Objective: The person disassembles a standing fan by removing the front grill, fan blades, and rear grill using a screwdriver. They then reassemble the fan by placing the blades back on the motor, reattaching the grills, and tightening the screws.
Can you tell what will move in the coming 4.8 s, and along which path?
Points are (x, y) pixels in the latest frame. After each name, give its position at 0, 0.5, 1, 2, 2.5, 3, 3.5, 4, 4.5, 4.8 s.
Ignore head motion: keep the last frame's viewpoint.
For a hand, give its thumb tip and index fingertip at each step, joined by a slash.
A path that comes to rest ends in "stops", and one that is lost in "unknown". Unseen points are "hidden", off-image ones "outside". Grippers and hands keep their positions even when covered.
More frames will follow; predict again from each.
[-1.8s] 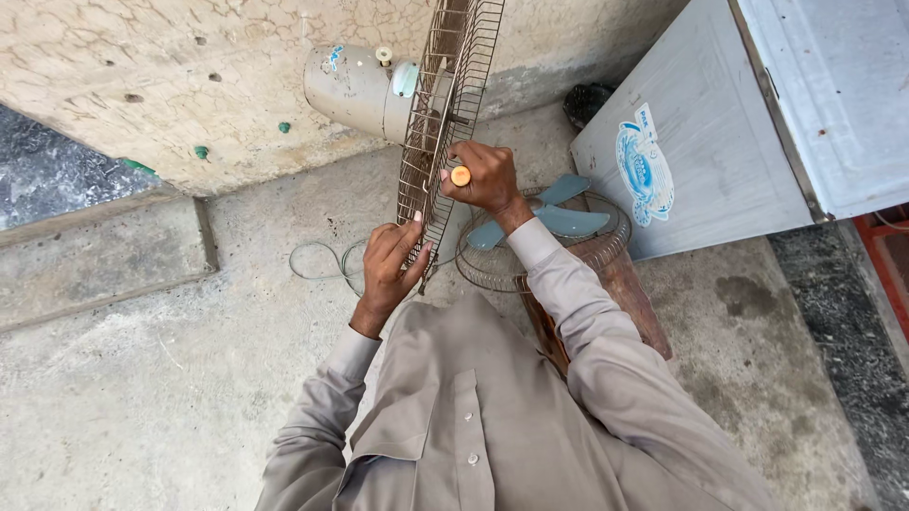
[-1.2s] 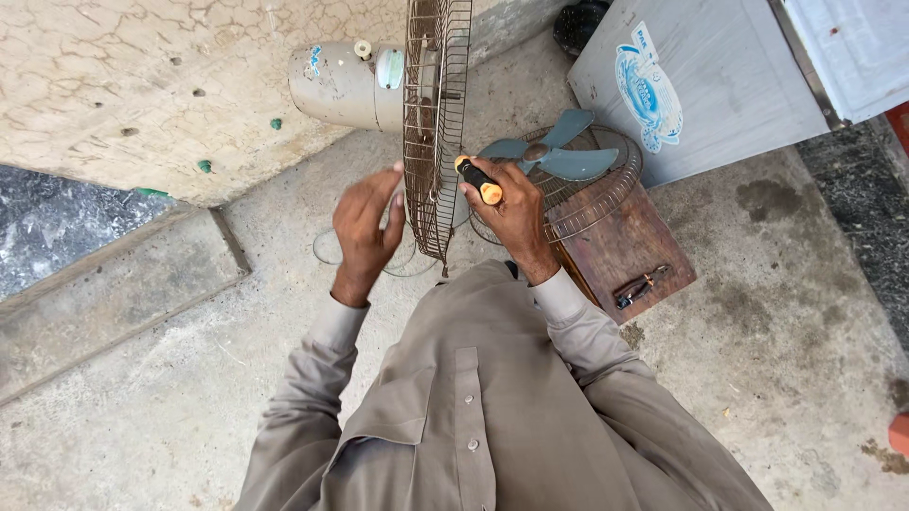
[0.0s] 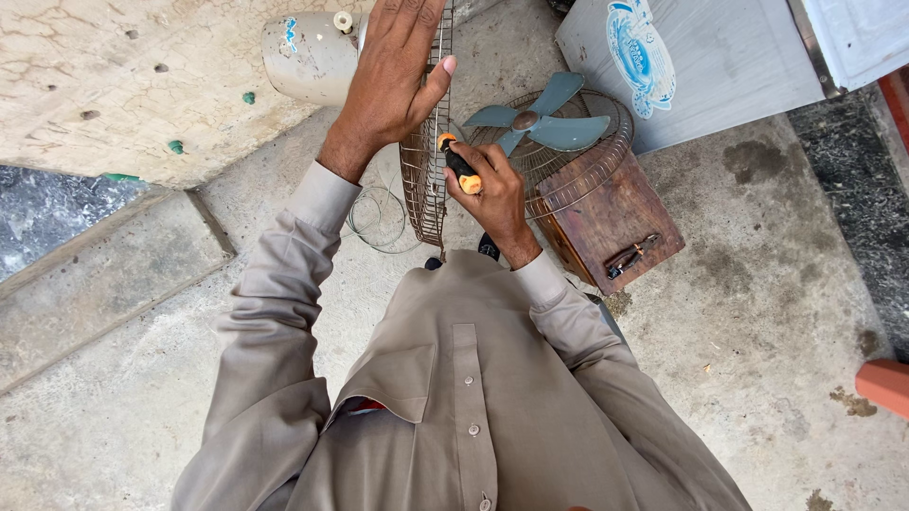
black and orange screwdriver: (450, 148) (449, 144) (449, 145) (435, 150) (435, 164) (439, 170) (437, 170) (447, 167) (446, 150) (451, 123)
rear wire fan grill: (428, 114) (423, 113) (424, 116) (421, 107) (424, 94) (442, 81) (441, 79) (443, 82) (440, 90) (424, 85)
left hand: (451, 60)/outside (454, 61)/outside (453, 67)/outside (453, 87)/outside (457, 91)/outside (463, 89)/outside (453, 99)/outside (455, 107)/(453, 2) (448, 88)/(438, 0) (443, 67)/outside
right hand: (446, 171)/(456, 145) (445, 166)/(455, 143) (445, 166)/(455, 142) (407, 148)/(421, 133) (406, 147)/(423, 140) (409, 153)/(419, 151) (405, 157)/(415, 153) (417, 161)/(424, 148) (426, 147)/(440, 148) (448, 143)/(457, 128)

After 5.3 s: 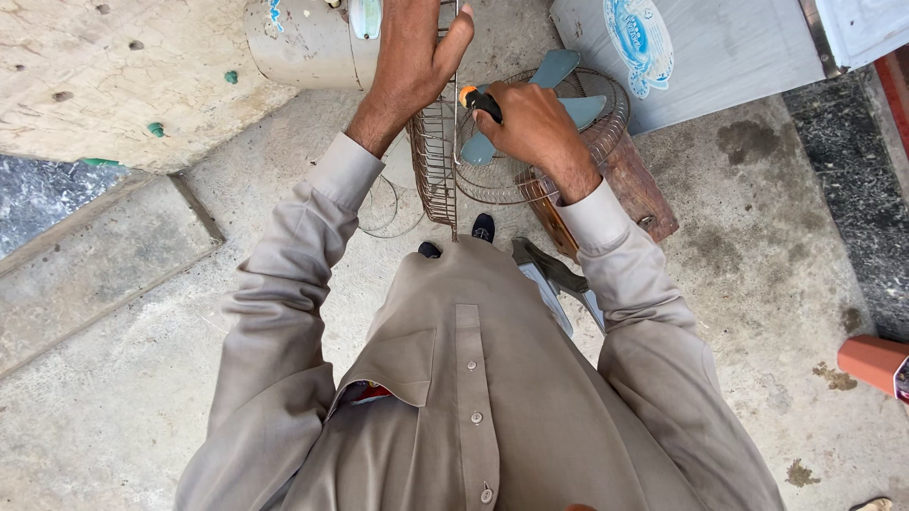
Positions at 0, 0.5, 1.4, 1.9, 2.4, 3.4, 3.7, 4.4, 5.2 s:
black and orange screwdriver: (472, 98) (445, 100) (449, 111) (449, 104) (448, 102) (436, 116) (447, 125) stops
right hand: (479, 118)/(491, 102) (452, 116)/(461, 91) (452, 127)/(461, 121) (466, 140)/(459, 124) (447, 127)/(464, 99) (438, 144)/(455, 120) (452, 145)/(470, 122) (449, 166)/(462, 118) (445, 159)/(463, 120)

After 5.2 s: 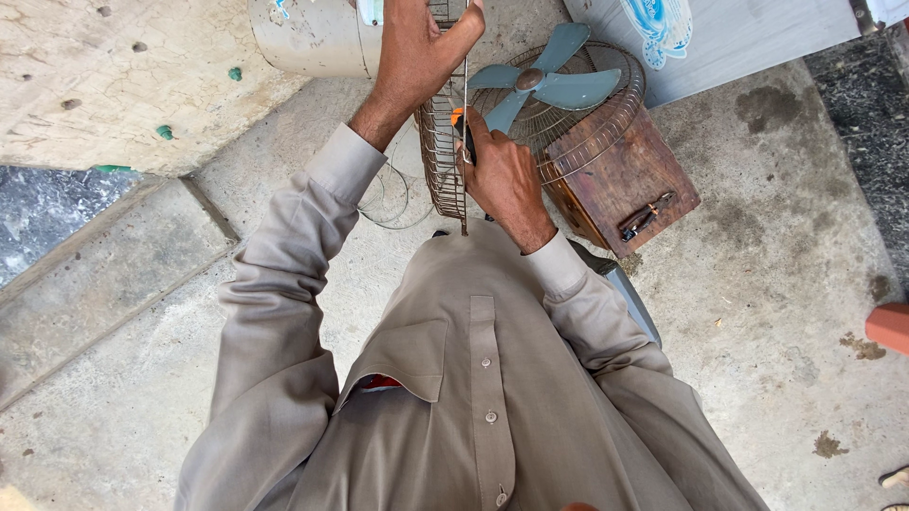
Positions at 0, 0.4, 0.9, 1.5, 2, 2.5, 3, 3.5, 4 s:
black and orange screwdriver: (460, 121) (460, 106) (457, 101) (466, 111) (482, 103) (457, 119) (450, 117) stops
right hand: (458, 150)/(475, 108) (457, 124)/(470, 91) (463, 120)/(468, 99) (492, 143)/(472, 116) (492, 131)/(501, 93) (457, 150)/(477, 127) (448, 147)/(470, 126) stops

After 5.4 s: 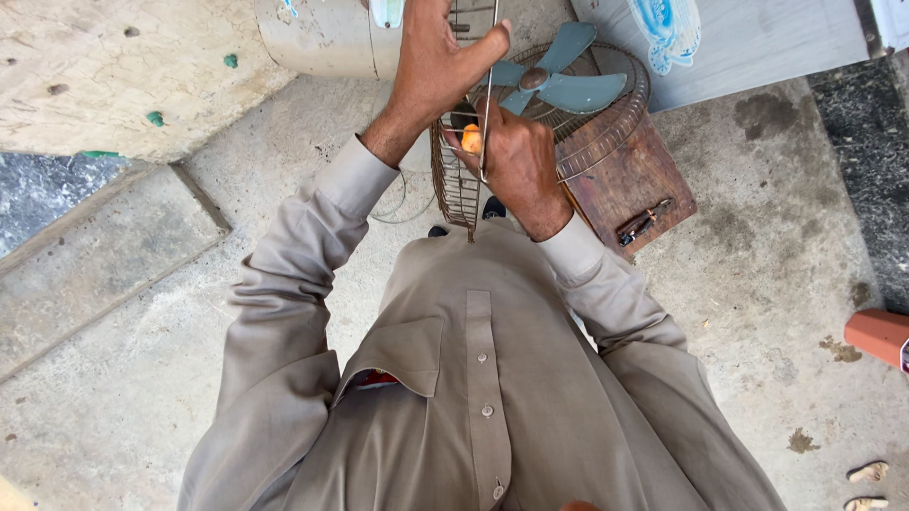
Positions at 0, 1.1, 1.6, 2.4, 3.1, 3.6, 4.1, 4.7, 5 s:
black and orange screwdriver: (464, 128) (461, 104) (464, 101) (466, 99) (459, 104) (464, 97) (476, 136) (500, 128) (478, 147)
rear wire fan grill: (464, 68) (458, 69) (455, 67) (453, 69) (454, 63) (457, 66) (459, 74) (465, 58) (454, 49)
left hand: (500, 32)/outside (491, 21)/outside (488, 22)/outside (486, 21)/outside (487, 16)/outside (490, 14)/outside (491, 21)/outside (500, 56)/outside (481, 126)/(427, 34)
right hand: (444, 136)/(484, 122) (452, 130)/(484, 119) (454, 132)/(489, 112) (461, 145)/(493, 97) (467, 148)/(465, 109) (463, 126)/(485, 93) (464, 129)/(493, 121) (526, 140)/(542, 136) (504, 174)/(492, 146)

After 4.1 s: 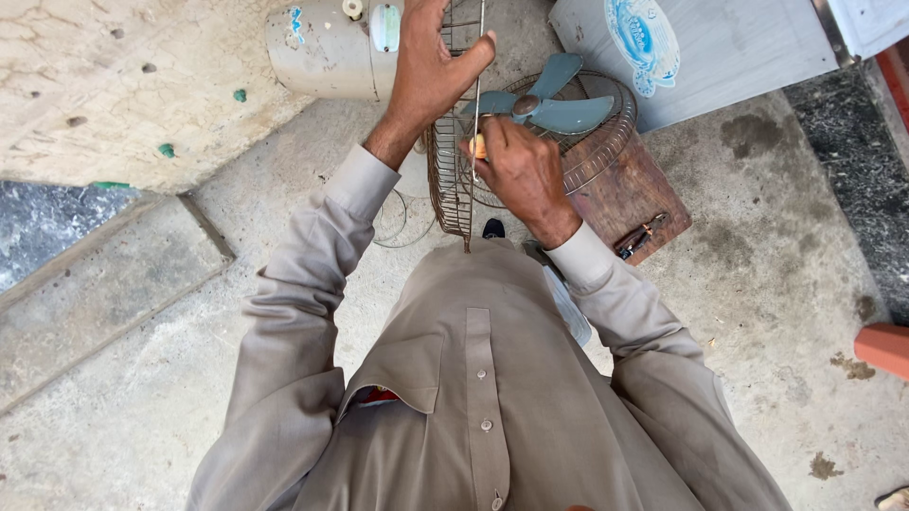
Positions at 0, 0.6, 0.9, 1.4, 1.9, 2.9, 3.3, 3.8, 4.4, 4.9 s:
black and orange screwdriver: (473, 141) (496, 135) (475, 154) (459, 151) (455, 162) (442, 149) (444, 153) (441, 147) stops
rear wire fan grill: (454, 82) (459, 67) (449, 58) (433, 65) (448, 174) (452, 207) (447, 202) stops
left hand: (484, 32)/outside (493, 64)/outside (477, 130)/(423, 45) (452, 205)/(401, 114) (468, 244)/(414, 178) (476, 238)/(418, 219) stops
right hand: (461, 134)/(488, 126) (521, 145)/(537, 140) (502, 179)/(489, 153) (468, 158)/(468, 168) (456, 171)/(452, 170) (446, 161)/(436, 159) stops

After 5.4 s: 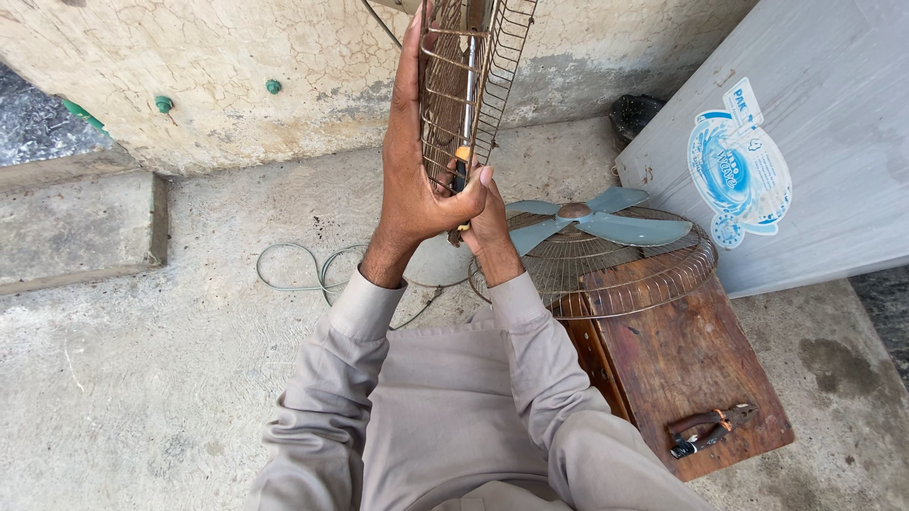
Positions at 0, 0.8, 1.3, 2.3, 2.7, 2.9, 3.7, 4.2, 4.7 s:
black and orange screwdriver: (463, 153) (465, 156) (464, 151) (459, 161) (460, 168) (465, 162) (482, 159) (467, 142) (473, 137)
rear wire fan grill: (469, 54) (475, 40) (476, 37) (476, 56) (483, 58) (493, 55) (497, 61) (490, 58) (511, 18)
left hand: (487, 166)/(414, 52) (484, 168)/(417, 54) (483, 169)/(419, 53) (468, 195)/(411, 95) (473, 210)/(425, 105) (481, 210)/(432, 110) (488, 194)/(442, 98) (479, 170)/(432, 78) (483, 152)/(436, 57)
right hand: (479, 164)/(455, 160) (475, 156)/(453, 170) (461, 157)/(452, 169) (478, 154)/(452, 171) (477, 157)/(452, 180) (472, 158)/(447, 176) (470, 155)/(466, 164) (475, 143)/(454, 159) (486, 136)/(461, 148)

